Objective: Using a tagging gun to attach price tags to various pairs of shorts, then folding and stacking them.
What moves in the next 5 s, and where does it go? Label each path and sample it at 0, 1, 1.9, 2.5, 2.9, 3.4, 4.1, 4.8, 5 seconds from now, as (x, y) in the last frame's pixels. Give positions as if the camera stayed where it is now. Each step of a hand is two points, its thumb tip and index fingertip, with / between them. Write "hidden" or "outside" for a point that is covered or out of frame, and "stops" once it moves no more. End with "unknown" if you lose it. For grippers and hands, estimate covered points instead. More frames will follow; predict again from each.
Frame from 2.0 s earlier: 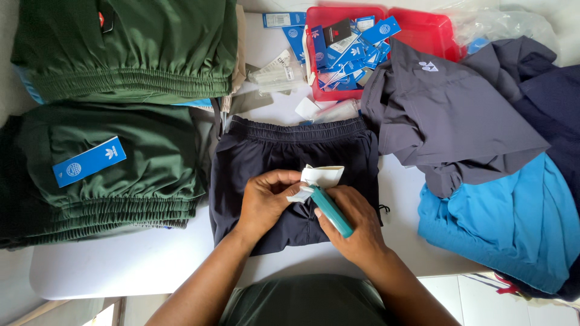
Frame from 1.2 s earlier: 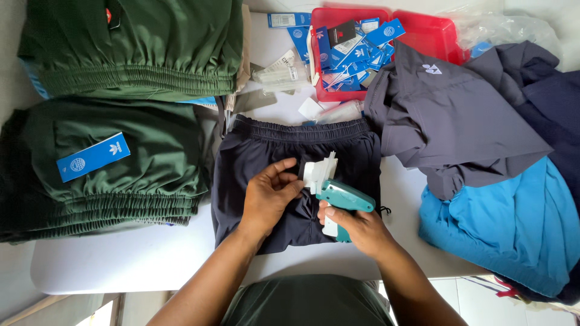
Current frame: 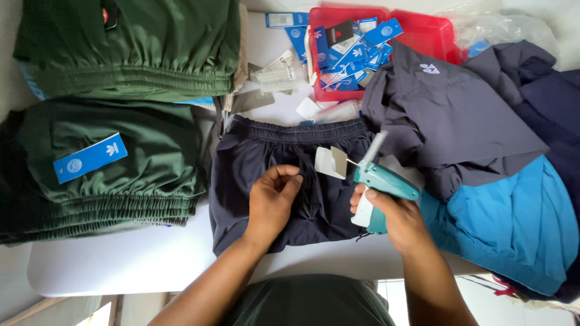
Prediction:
teal and white tagging gun: (381, 186) (362, 186) (347, 192) (342, 182) (344, 183) (353, 186) (337, 192) stops
white folded paper tag: (331, 162) (340, 156) (325, 158) (325, 158) (324, 157) (311, 162) stops
left hand: (300, 184)/(300, 177) (332, 175)/(326, 164) (310, 192)/(293, 161) (314, 195)/(307, 168) (316, 195)/(313, 159) (308, 190)/(298, 160) (293, 187)/(277, 158) (292, 189)/(271, 159) (292, 188)/(268, 159)
right hand: (361, 199)/(350, 198) (346, 197)/(340, 200) (346, 196)/(331, 202) (335, 186)/(326, 193) (332, 188)/(325, 194) (356, 187)/(339, 192) (322, 208)/(317, 208) (318, 206)/(318, 210) (316, 207)/(317, 212)

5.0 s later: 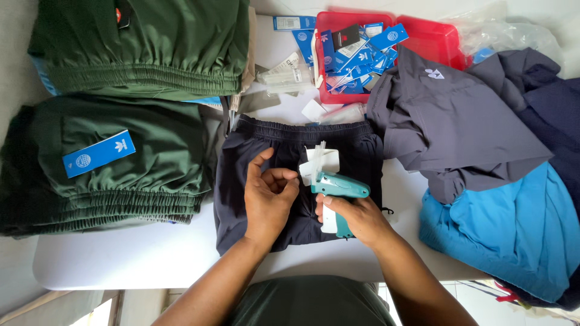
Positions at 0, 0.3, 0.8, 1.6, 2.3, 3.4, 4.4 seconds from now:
teal and white tagging gun: (337, 192) (335, 191) (330, 190) (326, 188) (326, 189) (346, 193) (401, 168)
left hand: (297, 188)/(273, 159) (298, 187)/(271, 160) (297, 188)/(272, 162) (305, 191)/(277, 162) (302, 195)/(278, 157) (296, 191)/(277, 153) (245, 167)/(227, 135)
right hand: (320, 207)/(320, 212) (319, 204)/(318, 210) (315, 205)/(316, 210) (309, 206)/(315, 217) (313, 200)/(321, 223) (332, 202)/(334, 211) (397, 179)/(413, 175)

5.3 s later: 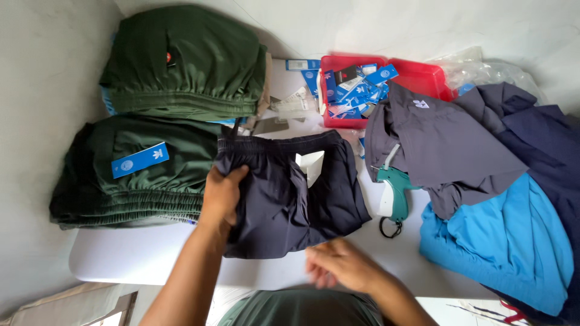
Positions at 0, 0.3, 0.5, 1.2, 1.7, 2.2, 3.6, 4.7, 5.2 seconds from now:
dark navy shorts: (292, 195) (285, 189) (292, 201) (309, 225) (290, 197) (264, 211) (155, 167) (154, 152) (154, 152)
white folded paper tag: (310, 167) (317, 156) (286, 147) (279, 273) (301, 195) (270, 225) (96, 184) (127, 183) (127, 183)
left hand: (246, 172)/(242, 167) (252, 198)/(240, 181) (260, 228)/(258, 213) (256, 224)/(257, 159) (251, 188)/(262, 192) (208, 196)/(217, 188) (119, 131)/(108, 114) (134, 161)/(130, 153) (291, 205)/(297, 201)
right hand: (310, 254)/(308, 274) (308, 229)/(286, 240) (329, 220)/(325, 203) (344, 227)/(348, 198) (372, 184)/(339, 176) (332, 196)/(312, 191) (163, 163)/(161, 130) (283, 210)/(290, 212) (361, 157)/(363, 150)

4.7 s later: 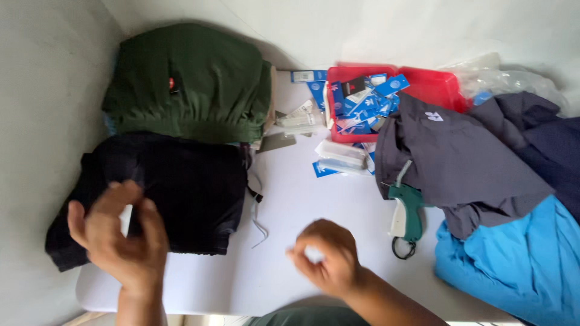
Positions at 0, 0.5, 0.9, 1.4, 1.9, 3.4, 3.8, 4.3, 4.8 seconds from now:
gray shorts with white logo: (458, 161) (458, 161) (433, 151) (511, 112) (298, 210) (304, 213) (301, 189) (300, 187) (299, 182)
left hand: (139, 205)/(135, 198) (300, 234)/(306, 230) (306, 233)/(311, 226) (328, 222)/(333, 214) (324, 198)/(341, 181) (246, 222)/(258, 211) (287, 241)/(291, 220) (344, 279)/(336, 231) (332, 215)/(330, 213)
right hand: (293, 256)/(300, 257) (371, 181)/(373, 174) (425, 170)/(447, 150) (543, 135)/(571, 118) (331, 222)/(318, 212) (352, 209)/(346, 203) (340, 264)/(343, 234) (349, 233)/(347, 221) (358, 225)/(350, 196)

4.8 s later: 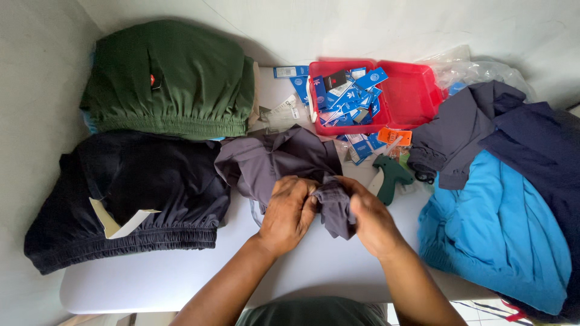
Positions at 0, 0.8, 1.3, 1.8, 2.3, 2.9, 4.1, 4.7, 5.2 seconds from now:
gray shorts with white logo: (285, 172) (328, 187) (318, 199) (338, 188) (299, 204) (298, 174) (312, 198) (307, 169) (284, 132)
left hand: (318, 202)/(316, 201) (260, 171)/(266, 167) (269, 206)/(265, 179) (209, 193)/(219, 165) (244, 210)/(251, 213) (232, 200)/(221, 172) (215, 192)/(216, 190) (283, 245)/(273, 261) (251, 211)/(250, 229)
right hand: (344, 212)/(336, 185) (403, 153)/(397, 164) (349, 172)/(358, 168) (437, 201)/(405, 202) (364, 216)/(356, 203) (355, 185)/(362, 164) (401, 144)/(409, 137) (321, 87)/(316, 78) (332, 52)/(326, 48)

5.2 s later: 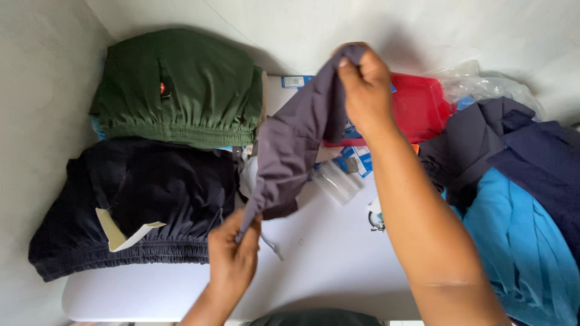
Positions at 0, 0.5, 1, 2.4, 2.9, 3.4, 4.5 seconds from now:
gray shorts with white logo: (295, 145) (297, 205) (276, 224) (312, 206) (306, 203) (304, 206) (303, 210)
left hand: (258, 223)/(257, 242) (273, 157)/(277, 156) (265, 157)/(286, 158) (278, 201)/(248, 182) (265, 216)/(243, 190) (270, 237)/(248, 213) (260, 271)/(250, 218)
right hand: (345, 66)/(338, 63) (280, 266)/(266, 256) (324, 184)/(333, 145) (350, 214)/(358, 210) (358, 212)/(373, 213) (364, 200)/(369, 207) (358, 225)/(373, 227)

